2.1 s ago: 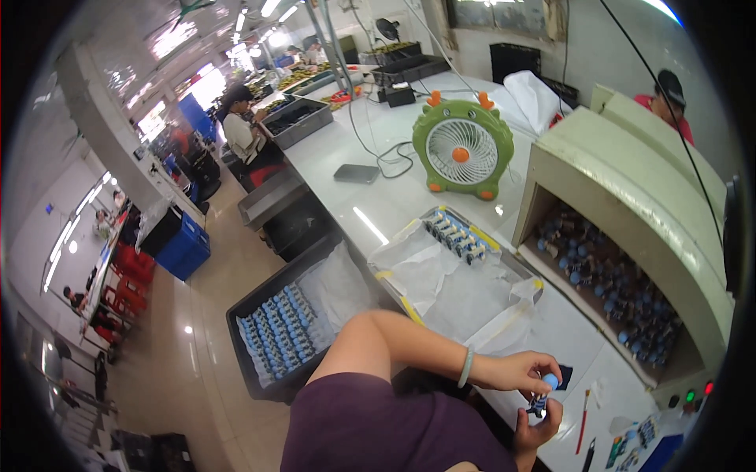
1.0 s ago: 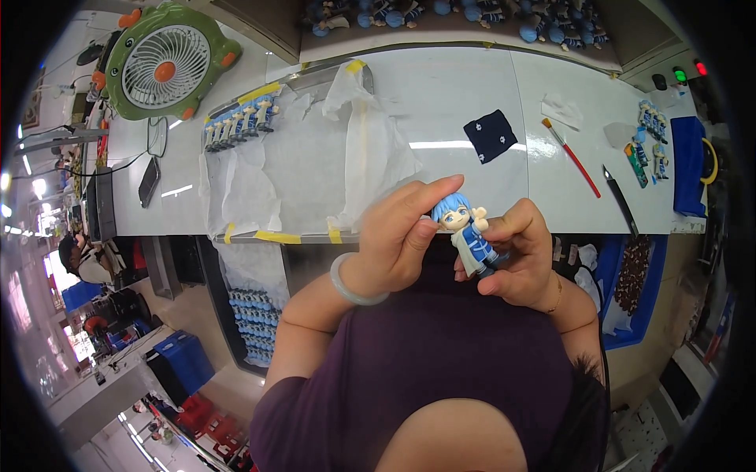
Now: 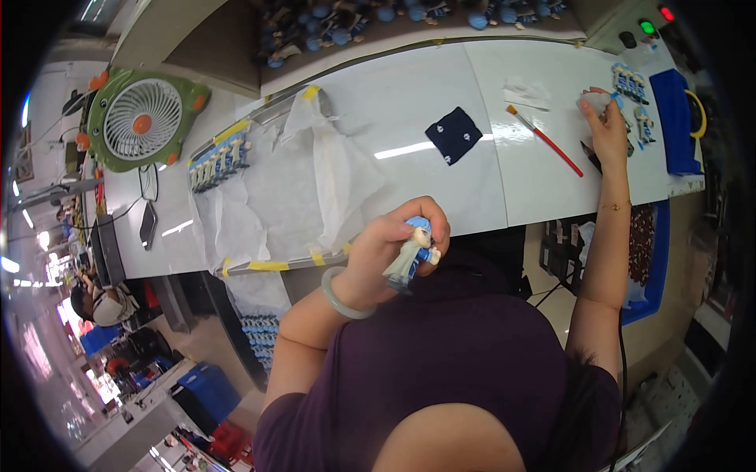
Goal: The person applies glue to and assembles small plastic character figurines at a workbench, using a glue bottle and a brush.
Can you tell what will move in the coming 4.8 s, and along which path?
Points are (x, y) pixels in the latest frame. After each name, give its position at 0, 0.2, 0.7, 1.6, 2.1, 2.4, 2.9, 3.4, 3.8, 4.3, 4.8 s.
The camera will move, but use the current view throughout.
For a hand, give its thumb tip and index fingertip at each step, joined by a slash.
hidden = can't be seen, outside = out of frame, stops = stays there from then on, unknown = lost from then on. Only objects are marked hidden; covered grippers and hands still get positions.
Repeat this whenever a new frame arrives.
blue-haired caped figurine: (412, 253) (405, 256) (403, 249) (397, 262) (402, 259) (406, 256) (411, 254) stops
glue bottle with blue nozzle: (595, 104) (582, 109) (495, 192) (481, 202) (492, 207) (493, 207) (509, 202) (495, 211) (493, 211) (493, 211) (504, 206)
left hand: (409, 223)/(434, 237) (406, 226)/(426, 247) (400, 215)/(427, 235) (396, 228)/(421, 249) (393, 221)/(417, 245) (398, 221)/(422, 240) (401, 222)/(427, 236) stops
right hand: (585, 105)/(594, 94) (579, 107)/(577, 94) (483, 207)/(481, 178) (491, 208)/(475, 183) (505, 206)/(481, 185) (501, 209)/(480, 187) (516, 202)/(495, 180) (499, 214)/(480, 192) (496, 220)/(477, 194) (496, 220)/(478, 195) (514, 205)/(492, 181)

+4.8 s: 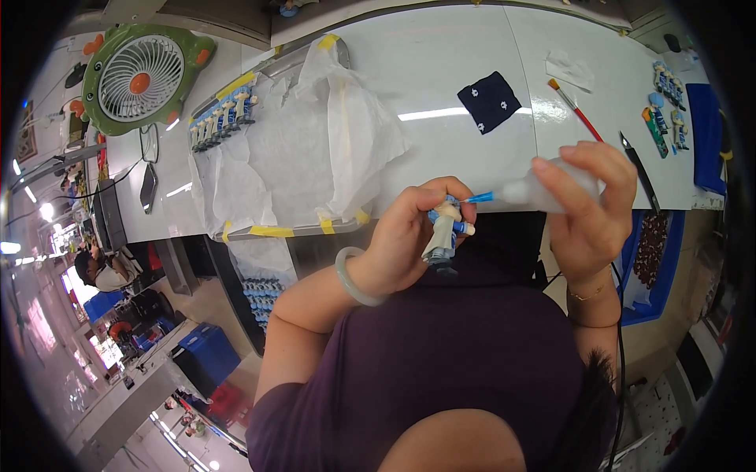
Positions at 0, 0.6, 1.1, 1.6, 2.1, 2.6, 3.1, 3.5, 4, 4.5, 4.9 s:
blue-haired caped figurine: (444, 234) (445, 246) (473, 229) (480, 230) (473, 248) (455, 263) (451, 278) (443, 288) stops
glue bottle with blue nozzle: (546, 189) (609, 162) (575, 170) (547, 211) (542, 240) (546, 217) (533, 206) (529, 212) (535, 215) (540, 226) (543, 230)
left hand: (431, 188)/(465, 209) (432, 200)/(472, 211) (424, 216)/(446, 189) (445, 203)/(467, 175) (457, 214)/(473, 237) (442, 229)/(465, 249) (430, 225)/(463, 265) (441, 241)/(459, 269) (442, 243)/(458, 262) (449, 237)/(457, 269) (451, 233)/(458, 270)
right hand: (559, 190)/(545, 160) (582, 166)/(595, 139) (556, 193)/(554, 157) (505, 265)/(518, 213) (498, 285)/(518, 242) (534, 247)/(533, 210) (518, 235)/(523, 194) (517, 231)/(521, 196) (538, 213)/(536, 189) (544, 225)/(541, 207) (556, 231)/(545, 219)

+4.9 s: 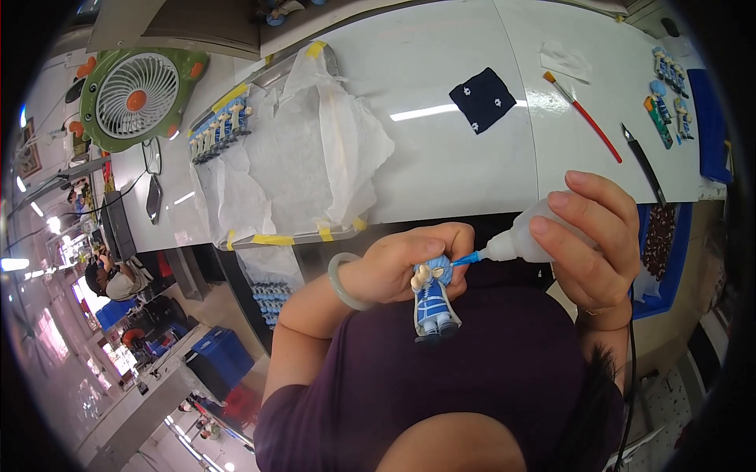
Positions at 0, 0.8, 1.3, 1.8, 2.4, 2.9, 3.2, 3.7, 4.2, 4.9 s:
blue-haired caped figurine: (432, 297) (435, 294) (441, 257) (478, 237) (461, 258) (458, 263) (459, 266) (418, 217) (430, 279) (451, 313)
glue bottle with blue nozzle: (534, 237) (537, 244) (630, 62) stops
black craft knife: (644, 164) (644, 164) (644, 164) (644, 164) (644, 164) (644, 164) (644, 164) (644, 164) (646, 151) (478, 279)
left hand: (439, 242)/(450, 277) (441, 235)/(455, 271) (422, 217)/(444, 218) (443, 220)/(462, 190) (434, 261)/(461, 230) (436, 269)/(459, 236) (439, 271)/(462, 237) (379, 180)/(425, 197) (422, 224)/(451, 259) (444, 276)/(457, 265)
right hand: (551, 235)/(536, 225) (547, 247)/(540, 242) (622, 68)/(632, 55) (486, 270)/(498, 213) (482, 272)/(478, 252) (472, 274)/(476, 254) (484, 273)/(482, 260) (538, 190)/(538, 139) (639, 151)/(643, 143) (466, 299)/(506, 272)

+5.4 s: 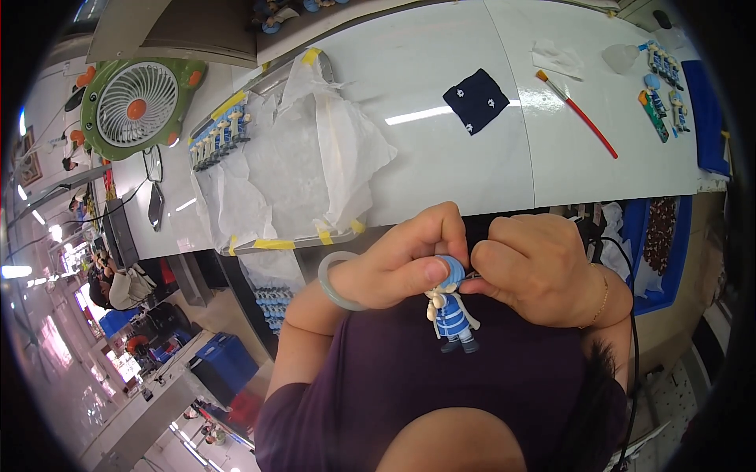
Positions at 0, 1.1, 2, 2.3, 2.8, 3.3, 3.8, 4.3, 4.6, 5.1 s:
blue-haired caped figurine: (450, 304) (441, 276) (454, 251) (454, 229) (258, 109) (255, 117) (248, 116) stops
black craft knife: (474, 275) (516, 249) (507, 271) (508, 240) (566, 190) (586, 155) (589, 155) (593, 155) (584, 158) (575, 137)
left hand: (442, 271)/(455, 262) (423, 233)/(453, 234) (436, 217)/(464, 218) (423, 203)/(441, 186) (271, 102)/(245, 103) (259, 134)/(252, 98) (260, 140)/(241, 110) (312, 78)/(316, 60) outside outside
right hand: (465, 292)/(500, 271) (474, 304)/(494, 256) (461, 313)/(468, 259) (465, 291)/(473, 229) (539, 211)/(542, 172) (569, 168)/(567, 141) (700, 209)/(697, 192) (590, 172)/(597, 164) (520, 135)/(531, 130) (517, 131)/(530, 118)

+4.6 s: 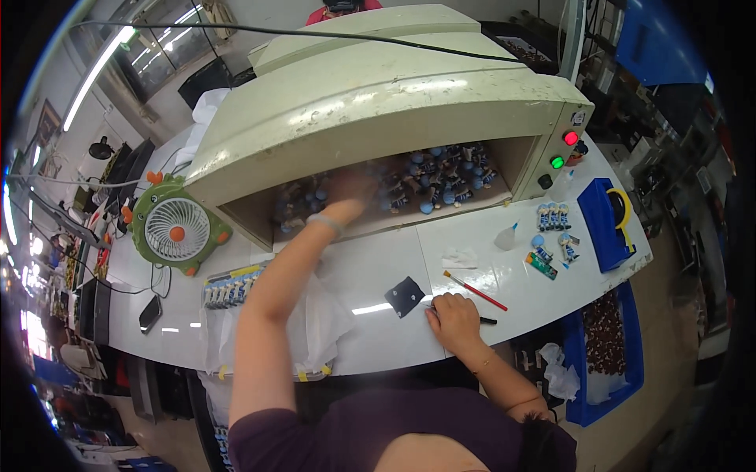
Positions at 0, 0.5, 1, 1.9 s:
black craft knife: (478, 319) (467, 308) (456, 306) (456, 306)
blue-haired caped figurine: hidden hidden (391, 335) (392, 371)
left hand: (371, 188)/(368, 186) (393, 143)/(388, 133) (381, 354)/(391, 343) (383, 379)/(392, 351)
right hand: (431, 315)/(438, 311) (426, 313)/(434, 304) (405, 343)/(401, 313) (401, 387)/(388, 355)

